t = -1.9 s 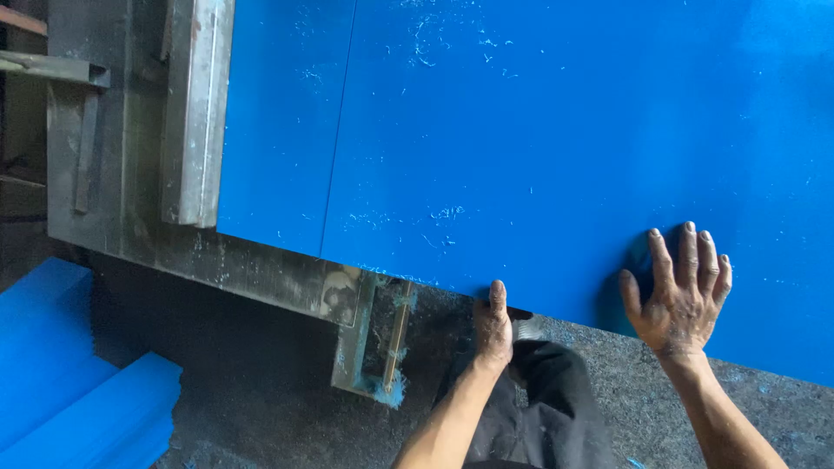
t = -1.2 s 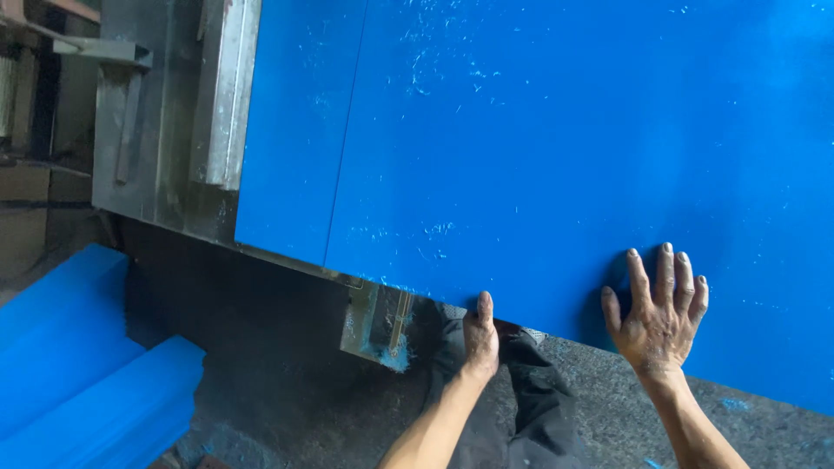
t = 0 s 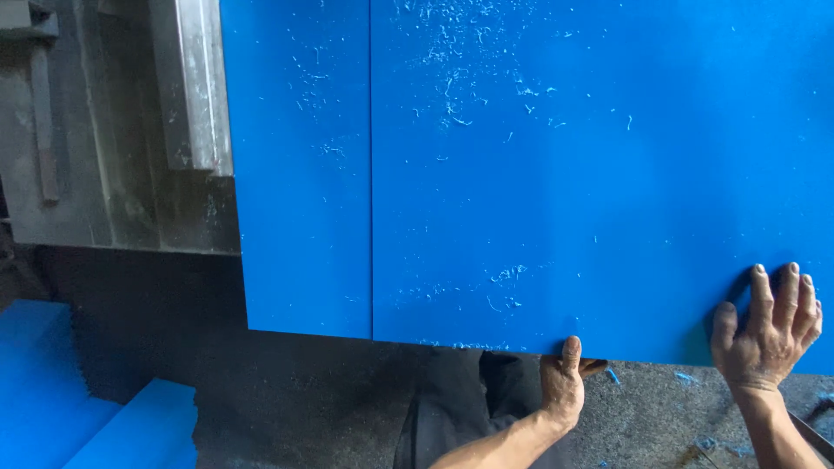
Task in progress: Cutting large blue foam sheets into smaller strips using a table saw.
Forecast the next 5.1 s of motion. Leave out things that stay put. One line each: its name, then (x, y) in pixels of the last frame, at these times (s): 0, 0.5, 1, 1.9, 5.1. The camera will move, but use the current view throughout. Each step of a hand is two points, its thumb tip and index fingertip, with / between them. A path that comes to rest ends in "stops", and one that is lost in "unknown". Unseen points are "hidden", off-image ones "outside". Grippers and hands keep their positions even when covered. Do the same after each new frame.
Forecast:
large blue foam sheet: (599, 180) (588, 155) (612, 137) outside outside
long blue foam strip: (302, 167) (302, 167) (327, 118) (361, 128) (366, 74)
left hand: (574, 339)/(587, 339) (560, 339)/(568, 354) (421, 111)/(421, 62) (455, 118)/(469, 56) (415, 41)/outside
right hand: (729, 303)/(760, 266) (713, 295)/(741, 258) (717, 295)/(757, 277) (375, 253)/(401, 215) unknown

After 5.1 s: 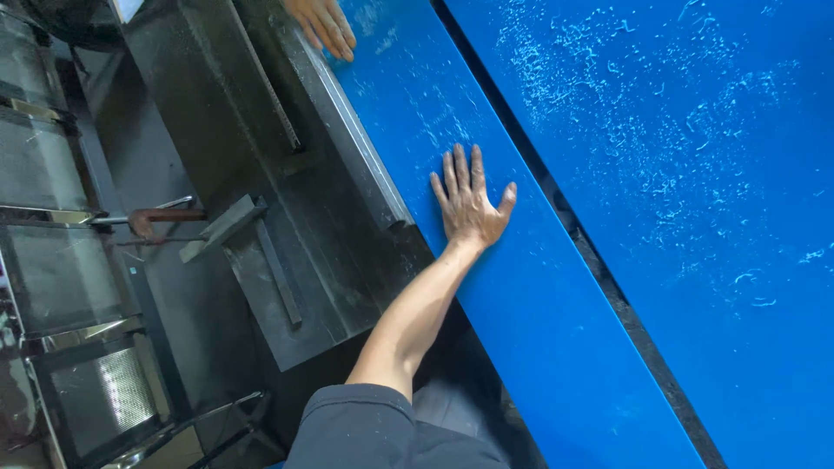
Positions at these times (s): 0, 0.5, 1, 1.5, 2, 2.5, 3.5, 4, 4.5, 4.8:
long blue foam strip: (515, 254) (521, 287) (541, 228) (583, 394) outside outside outside outside outside outside
left hand: (511, 188)/(473, 147) (539, 270)/(499, 226) (528, 97)/(453, 36) (515, 305)/(468, 274) unknown

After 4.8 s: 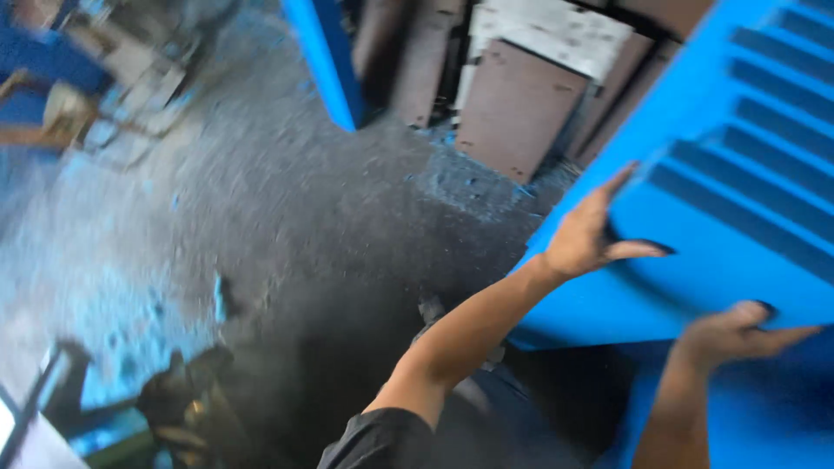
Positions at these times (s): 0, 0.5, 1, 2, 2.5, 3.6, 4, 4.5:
long blue foam strip: (704, 267) (633, 293) (633, 293) hidden hidden hidden hidden hidden
left hand: (649, 260)/(610, 168) (259, 433)/(261, 436) (217, 463)/(221, 458) (157, 463)/(166, 459) outside outside outside outside
right hand: (752, 314)/(813, 309) (563, 393)/(569, 399) (354, 319)/(366, 310) (139, 268)/(148, 260) (118, 321)/(127, 315) (76, 329)/(87, 325) (37, 390)/(56, 385) (3, 440)/(28, 419)

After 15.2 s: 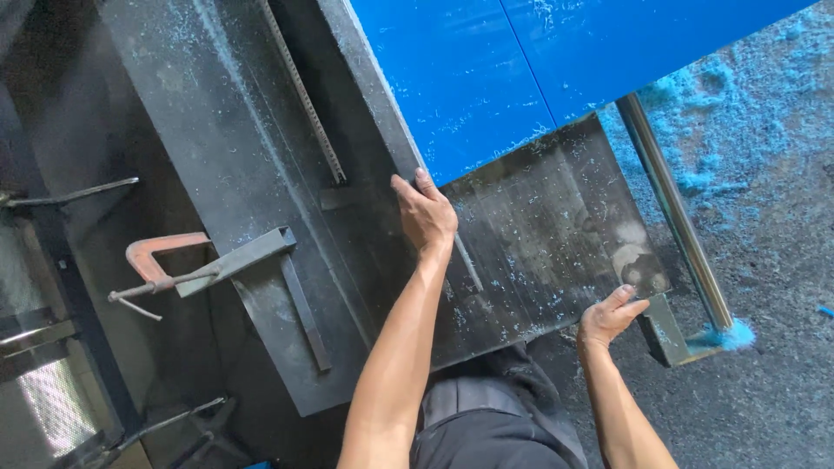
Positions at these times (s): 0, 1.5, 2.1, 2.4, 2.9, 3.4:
large blue foam sheet: (547, 63) (569, 73) (574, 91) (560, 105) (574, 139) (570, 174)
left hand: (421, 171)/(395, 173) (443, 169)/(408, 158) (450, 90)/(432, 62) (427, 95)/(392, 73) (405, 49)/(371, 33) (418, 41)/(379, 19)
right hand: (627, 287)/(647, 299) (496, 198)/(504, 162) (500, 248)/(505, 214) (499, 281)/(503, 248) (519, 334)/(523, 300) (538, 383)/(545, 354)

